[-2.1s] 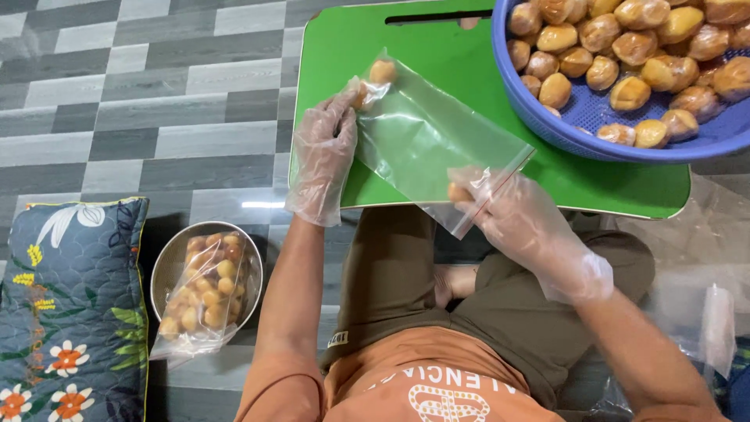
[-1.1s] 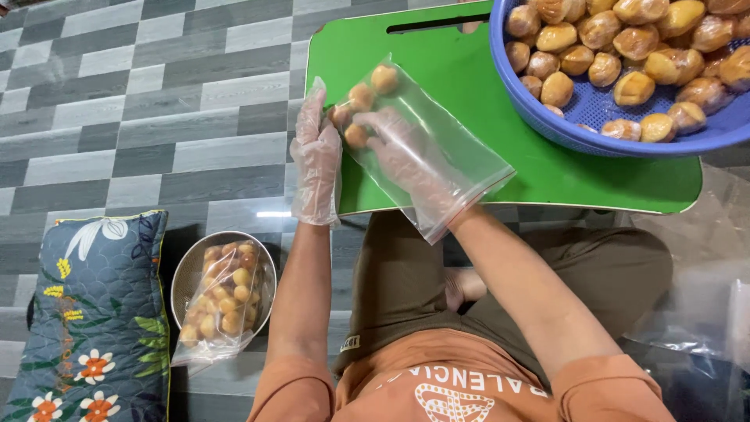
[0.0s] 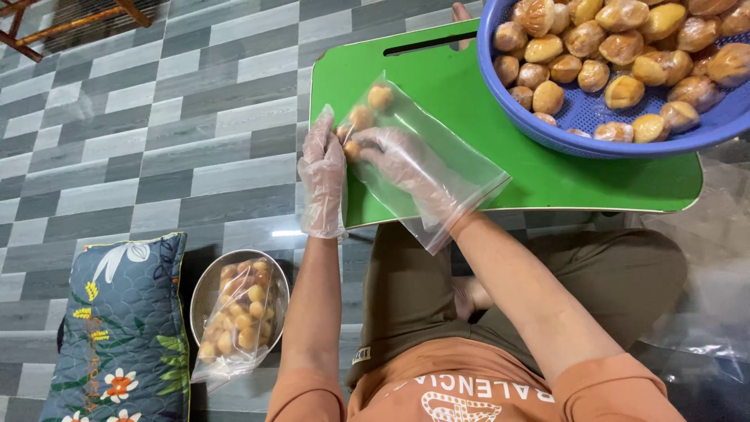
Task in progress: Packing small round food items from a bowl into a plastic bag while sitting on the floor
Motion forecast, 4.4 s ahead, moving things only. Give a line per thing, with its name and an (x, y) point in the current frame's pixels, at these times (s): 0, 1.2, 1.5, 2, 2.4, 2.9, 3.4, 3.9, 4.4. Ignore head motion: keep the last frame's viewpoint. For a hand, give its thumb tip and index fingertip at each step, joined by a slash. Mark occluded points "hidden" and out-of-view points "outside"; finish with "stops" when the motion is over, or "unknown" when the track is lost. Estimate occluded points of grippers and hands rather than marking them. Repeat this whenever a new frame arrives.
clear zip plastic bag: (417, 162) (429, 152) (426, 154) (426, 159) (424, 163) (429, 166) (420, 164) (430, 161) (433, 159)
round golden food piece: hidden hidden hidden hidden (616, 39) (502, 236) (452, 217) (389, 144) (372, 132)
left hand: (333, 136)/(334, 115) (346, 134)/(339, 117) (345, 136)/(338, 119) (342, 139)/(336, 122) (337, 142)/(333, 125) (345, 141)/(337, 125) stops
right hand: (363, 158)/(353, 140) (477, 203)/(462, 203) (599, 125)/(577, 117) (624, 34)/outside (624, 55)/(626, 24) (512, 252)/(507, 223) (459, 236)/(454, 216) (390, 160)/(389, 142) (383, 137)/(381, 121)

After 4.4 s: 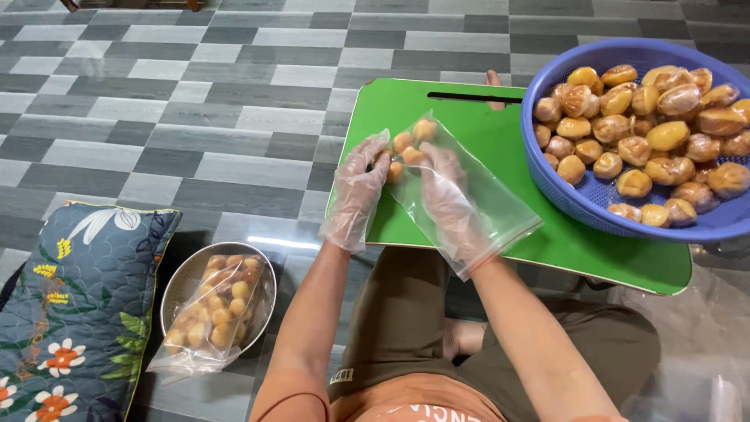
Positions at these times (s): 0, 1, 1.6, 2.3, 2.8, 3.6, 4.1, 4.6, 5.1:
round golden food piece: (664, 171) (664, 171) (664, 171) (664, 171) (664, 171) (664, 171) (654, 187) (573, 281) (468, 242)
left hand: (388, 158)/(387, 143) (388, 157)/(387, 141) (411, 172)/(412, 138) (412, 166)/(407, 137) (413, 166)/(407, 137) (412, 161)/(407, 134) (412, 161)/(406, 134) (403, 156)/(397, 131) (400, 161)/(396, 133)
right hand: (418, 164)/(420, 148) (412, 166)/(420, 147) (414, 169)/(419, 149) (542, 252)/(529, 245) (617, 229)/(627, 204) (702, 164)/(689, 152) (662, 197)/(653, 179) (575, 298)/(567, 260) (465, 255)/(465, 236)

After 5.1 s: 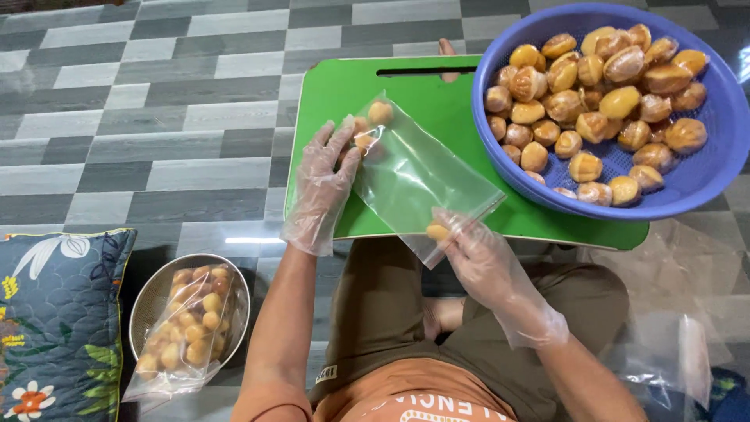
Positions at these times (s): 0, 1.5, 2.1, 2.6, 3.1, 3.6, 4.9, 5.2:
round golden food piece: (438, 231) (397, 128) (399, 126) (399, 129) (403, 135) stops
round golden food piece: (585, 166) (585, 166) (585, 166) (585, 166) (585, 166) (585, 166) (599, 161) (523, 271)
left hand: (360, 153)/(352, 123) (364, 158)/(358, 129) (368, 160)/(357, 132) (353, 148)/(351, 127) (358, 151)/(348, 129) (349, 145)/(348, 125) (339, 149)/(332, 123) (495, 305)/(489, 247)
right hand: (437, 244)/(435, 225) (394, 150)/(387, 139) (390, 153)/(386, 135) (388, 154)/(387, 148) (387, 157)/(384, 148) (438, 208)/(426, 187) (581, 184)/(596, 150) (534, 288)/(528, 247)

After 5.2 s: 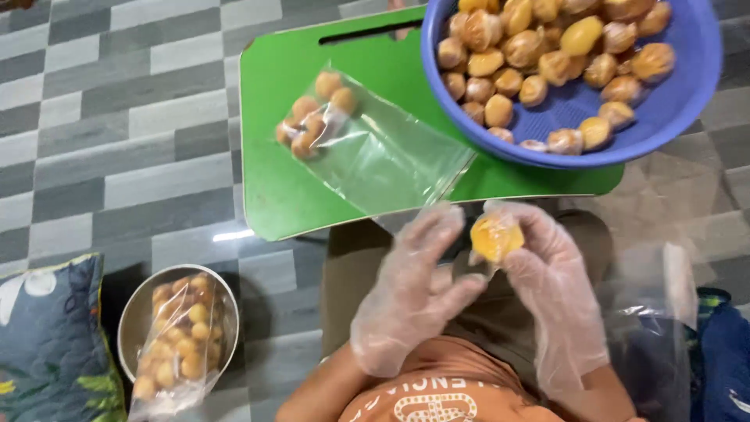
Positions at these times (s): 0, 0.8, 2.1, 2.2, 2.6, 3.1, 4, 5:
round golden food piece: (496, 237) (463, 267) (459, 273) (458, 274) (456, 272) (459, 276) (465, 280) (465, 280)
left hand: (469, 282)/(454, 221) (462, 293)/(463, 254) (450, 264)/(464, 258) (453, 265)/(466, 261) (455, 265)/(462, 261) (481, 287)/(470, 249) (471, 294)/(468, 266) (474, 287)/(465, 267)
right hand: (508, 257)/(499, 211) (485, 259)/(482, 247) (487, 297)/(485, 256) (483, 295)/(479, 269) (471, 283)/(471, 281) (464, 267)/(465, 264) (486, 266)/(483, 266) (481, 281)/(480, 273)

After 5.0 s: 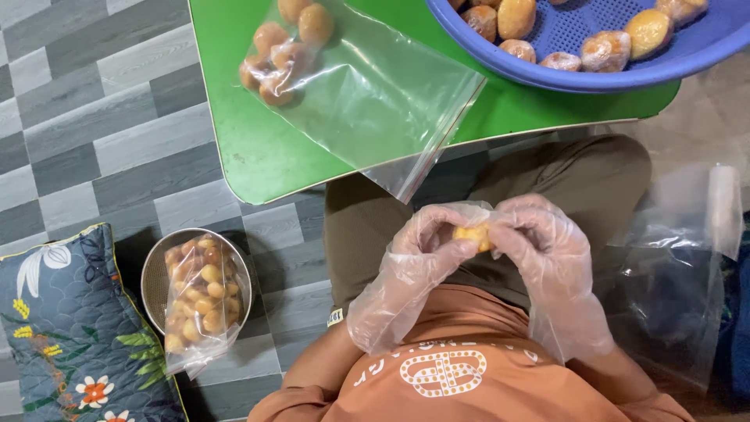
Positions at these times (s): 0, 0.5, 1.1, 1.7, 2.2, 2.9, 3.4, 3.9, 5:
clear zip plastic bag: (369, 94) (369, 94) (369, 94) (358, 87) (362, 80) (386, 78) (387, 80) (377, 85) (370, 84)
round golden food piece: (473, 237) (487, 247) (469, 189) (386, 153) (284, 101) (293, 99) (304, 97) stops
left hand: (482, 248)/(473, 221) (485, 264)/(490, 237) (445, 180)/(404, 136) (417, 175)/(412, 173) (384, 196)/(372, 170) (253, 63)/(239, 41) (308, 76)/(254, 35) (301, 76)/(244, 29) (258, 71)/(212, 37)
right hand: (493, 233)/(493, 223) (491, 263)/(480, 230) (461, 204)/(462, 170) (389, 165)/(386, 156) (289, 135)/(281, 75) (312, 102)/(293, 72) (325, 96)/(310, 62) (456, 170)/(440, 166) outside

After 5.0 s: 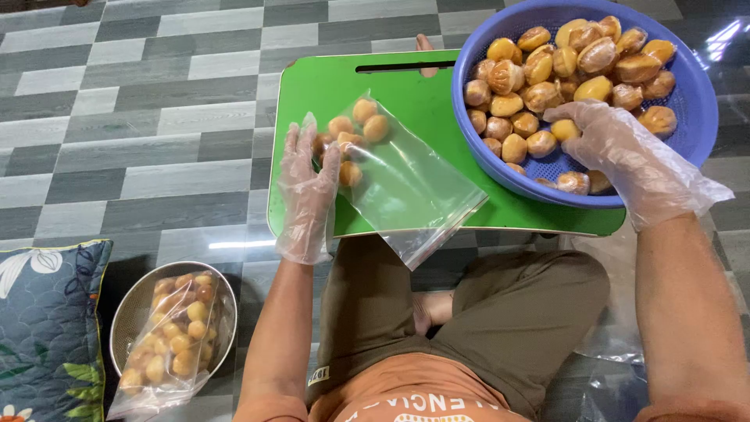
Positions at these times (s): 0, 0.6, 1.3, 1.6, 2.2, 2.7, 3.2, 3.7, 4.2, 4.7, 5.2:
round golden food piece: (565, 129) (577, 123) (598, 97) (625, 138) (443, 254) (402, 226) (368, 162) (369, 160) (372, 158) (373, 157) (368, 162)
left hand: (339, 150)/(312, 124) (328, 154)/(313, 134) (325, 150)/(312, 130) (331, 153)/(319, 133) (348, 160)/(322, 132) (349, 162)/(327, 134) (348, 160)/(325, 131) (347, 161)/(328, 135) (345, 158)/(329, 133) stops
right hand: (577, 147)/(554, 117) (565, 140)/(564, 113) (600, 110)/(599, 78) (633, 143)/(639, 123) (433, 274)/(437, 242) (386, 240)/(396, 223) (357, 171)/(367, 143) (376, 170)/(372, 153) (371, 169)/(377, 142) (375, 164)/(376, 140) (367, 177)/(372, 148)

